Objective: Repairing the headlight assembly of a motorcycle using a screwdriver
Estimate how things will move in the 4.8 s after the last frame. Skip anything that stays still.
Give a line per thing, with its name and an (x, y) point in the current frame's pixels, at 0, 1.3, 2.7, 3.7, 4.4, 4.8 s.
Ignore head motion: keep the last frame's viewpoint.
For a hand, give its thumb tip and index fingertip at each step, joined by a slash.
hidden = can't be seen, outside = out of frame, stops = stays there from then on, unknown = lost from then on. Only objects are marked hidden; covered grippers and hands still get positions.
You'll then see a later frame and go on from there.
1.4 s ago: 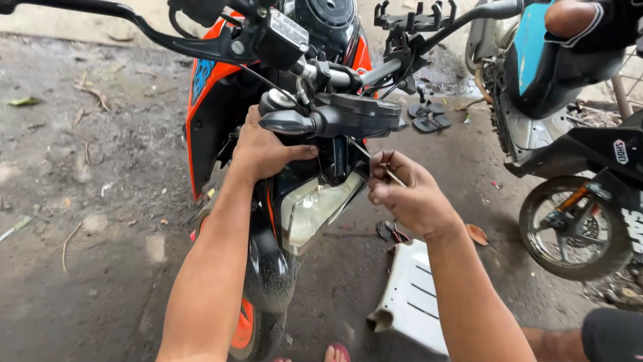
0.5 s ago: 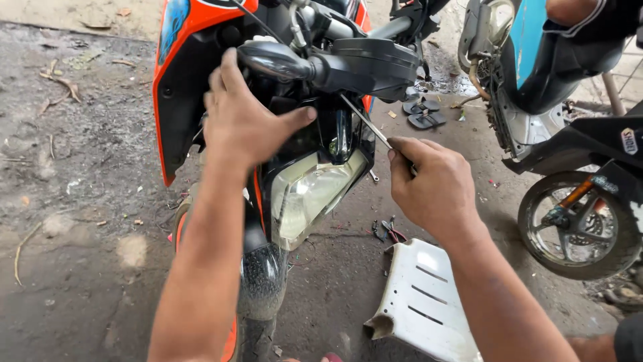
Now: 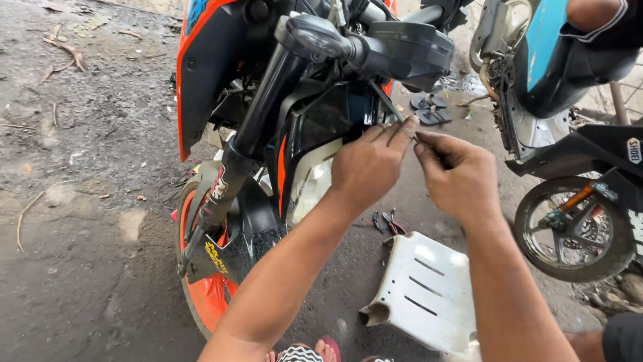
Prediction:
silver L-shaped hex key: (396, 115) (435, 101) (451, 111) (433, 148) (444, 123) (449, 122)
motorcycle headlight assembly with black housing: (313, 166) (343, 157) (332, 156) (338, 156) (326, 156) (326, 155)
left hand: (397, 145)/(413, 119) (359, 90)/(280, 30) (405, 102)/(397, 93) (406, 103)/(400, 95) (390, 105)/(383, 97) (382, 108)/(374, 101)
right hand: (418, 146)/(412, 135) (443, 120)/(435, 112) (463, 129)/(469, 111) (448, 145)/(455, 157) (465, 136)/(466, 158) (482, 121)/(472, 143)

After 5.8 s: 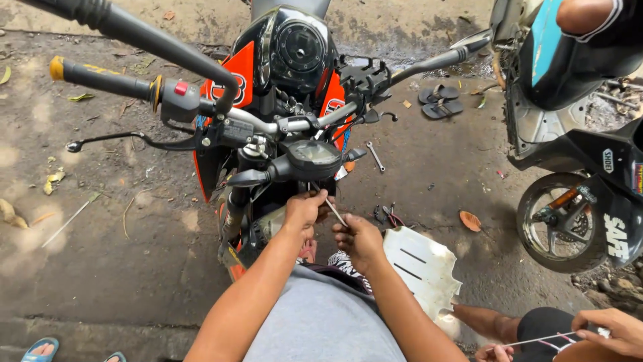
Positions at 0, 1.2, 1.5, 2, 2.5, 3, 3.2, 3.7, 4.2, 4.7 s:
silver L-shaped hex key: (333, 209) (316, 197) (312, 196) (313, 191) (316, 192) (316, 189) (316, 191) (312, 191) (325, 204) (328, 203)
motorcycle headlight assembly with black housing: (269, 221) (279, 213) (279, 216) (276, 212) (280, 213) (282, 211) (279, 211) (281, 218) stops
left hand: (329, 192)/(326, 194) (232, 208)/(237, 200) (235, 200)/(228, 178) (255, 198)/(219, 153) (262, 182)/(233, 151) (259, 164)/(228, 147) (254, 165)/(230, 148) (317, 174)/(330, 180) (317, 181)/(317, 176) (318, 185)/(314, 173)
right hand: (347, 216)/(346, 217) (324, 214)/(326, 208) (321, 210)/(322, 210) (317, 199)/(318, 201) (316, 196)/(318, 199) (317, 191)/(317, 188) (319, 190)/(318, 191) (315, 189)/(320, 196) (340, 209)/(334, 216) (335, 220)/(344, 225)

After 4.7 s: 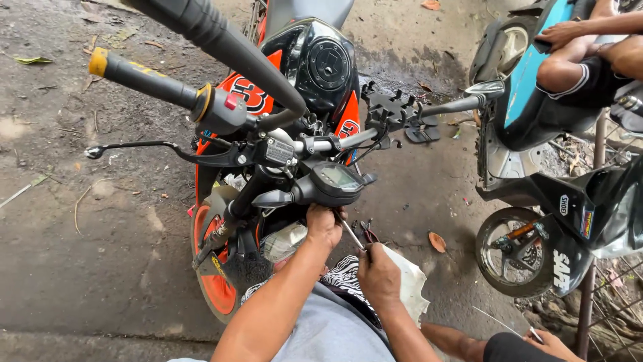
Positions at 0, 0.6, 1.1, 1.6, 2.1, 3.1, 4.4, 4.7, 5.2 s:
silver L-shaped hex key: (351, 231) (350, 233) (345, 223) (342, 214) (344, 214) (348, 222) (350, 230) (352, 232) (347, 226)
motorcycle headlight assembly with black housing: (284, 234) (284, 233) (281, 232) (291, 231) (295, 227) (288, 235) (283, 231) stops
left hand: (334, 208)/(333, 196) (337, 203)/(344, 200) (343, 213)/(342, 216) (301, 208)/(258, 168) (301, 203)/(249, 170) (334, 208)/(340, 209) (329, 198)/(332, 202) stops
right hand: (357, 249)/(365, 254) (372, 237)/(358, 252) (354, 243)/(354, 233) (350, 234)/(346, 217) (351, 222)/(347, 216) (350, 245)/(355, 229) (373, 235)/(360, 246) (360, 247)/(370, 244) (340, 249)/(350, 232)

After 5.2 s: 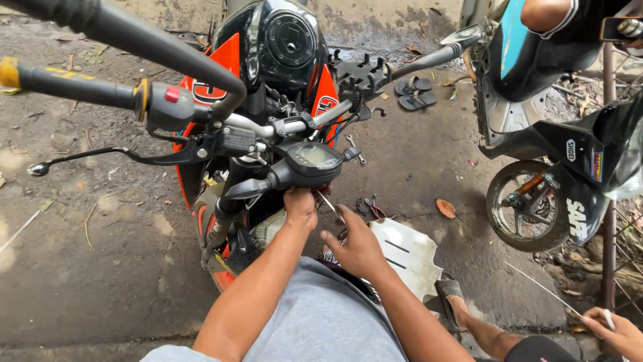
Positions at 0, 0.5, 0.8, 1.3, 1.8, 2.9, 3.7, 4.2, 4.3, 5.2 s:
silver L-shaped hex key: (330, 205) (325, 205) (322, 203) (321, 213) (321, 217) (326, 216) (325, 205) (324, 206) (321, 202) (322, 208)
motorcycle headlight assembly with black housing: (268, 223) (295, 210) (287, 221) (289, 226) (282, 228) (294, 227) (293, 227) (298, 222) stops
left hand: (313, 177)/(318, 180) (301, 196)/(303, 198) (273, 211)/(248, 195) (274, 234)/(253, 222) (245, 215)/(233, 203) (263, 197)/(271, 190) (308, 202)/(292, 199) (309, 196)/(291, 196) (310, 195)/(290, 197) (305, 187)/(286, 194)
right hand: (324, 230)/(335, 211) (326, 216)/(327, 205) (332, 213)/(325, 206) (335, 231)/(328, 226) (331, 238)/(325, 232) (339, 237)/(332, 227) (339, 220)/(328, 205) (334, 218)/(324, 204) (334, 218)/(323, 204) (324, 237)/(328, 210)

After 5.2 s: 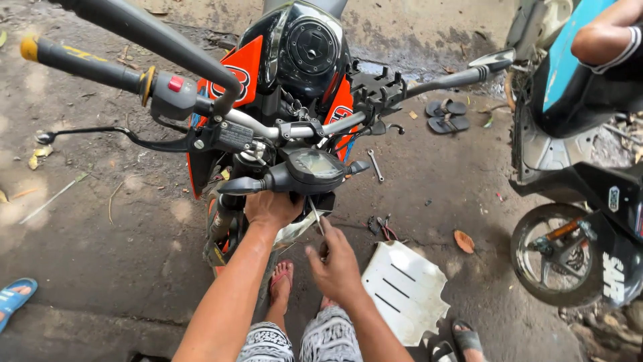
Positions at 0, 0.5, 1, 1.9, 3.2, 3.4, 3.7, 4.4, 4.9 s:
silver L-shaped hex key: (316, 215) (323, 211) (317, 219) (315, 223) (328, 219) (325, 220) (323, 205) (329, 207) (328, 209)
motorcycle headlight assembly with black housing: (293, 223) (299, 227) (299, 246) (296, 259) (281, 234) (273, 230) (267, 213) (274, 212) (272, 210)
left hand: (306, 191)/(287, 196) (309, 192)/(293, 191) (307, 200)/(299, 201) (307, 206)/(296, 208) (315, 196)/(323, 200) (318, 196)/(324, 199) (318, 192)/(315, 193) (319, 193)/(309, 194) (317, 190)/(307, 191)
right hand: (313, 245)/(323, 218) (329, 235)/(328, 222) (325, 240)/(324, 231) (327, 242)/(324, 236) (327, 236)/(328, 221) (326, 231)/(326, 221) (327, 214)/(329, 218) (332, 226)/(332, 209) (332, 210)/(334, 217)

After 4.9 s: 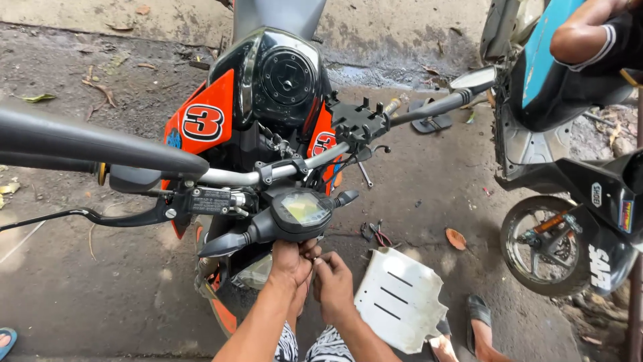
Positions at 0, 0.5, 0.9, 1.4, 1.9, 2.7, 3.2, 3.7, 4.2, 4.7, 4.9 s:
silver L-shaped hex key: (312, 259) (312, 272) (315, 271) (319, 275) (323, 274) (320, 273) (328, 288) (322, 280) (318, 273) (319, 282) (316, 278)
motorcycle headlight assembly with black housing: (254, 267) (253, 272) (255, 275) (254, 273) (256, 270) (255, 279) stops
left hand: (300, 237)/(290, 240) (300, 231)/(294, 234) (300, 233)/(294, 238) (301, 231)/(295, 231) (302, 231)/(293, 236) (300, 237)/(294, 239) (309, 250)/(314, 253) (306, 247)/(313, 252) (305, 242)/(310, 247) stops
right hand: (317, 260)/(320, 268) (306, 296)/(322, 274) (308, 290)/(322, 270) (332, 279)/(320, 293) (341, 277)/(324, 293) (325, 285)/(322, 307) (314, 311)/(333, 309) (344, 282)/(327, 301) (324, 284)/(324, 302) (329, 295)/(328, 298) (336, 285)/(328, 296)

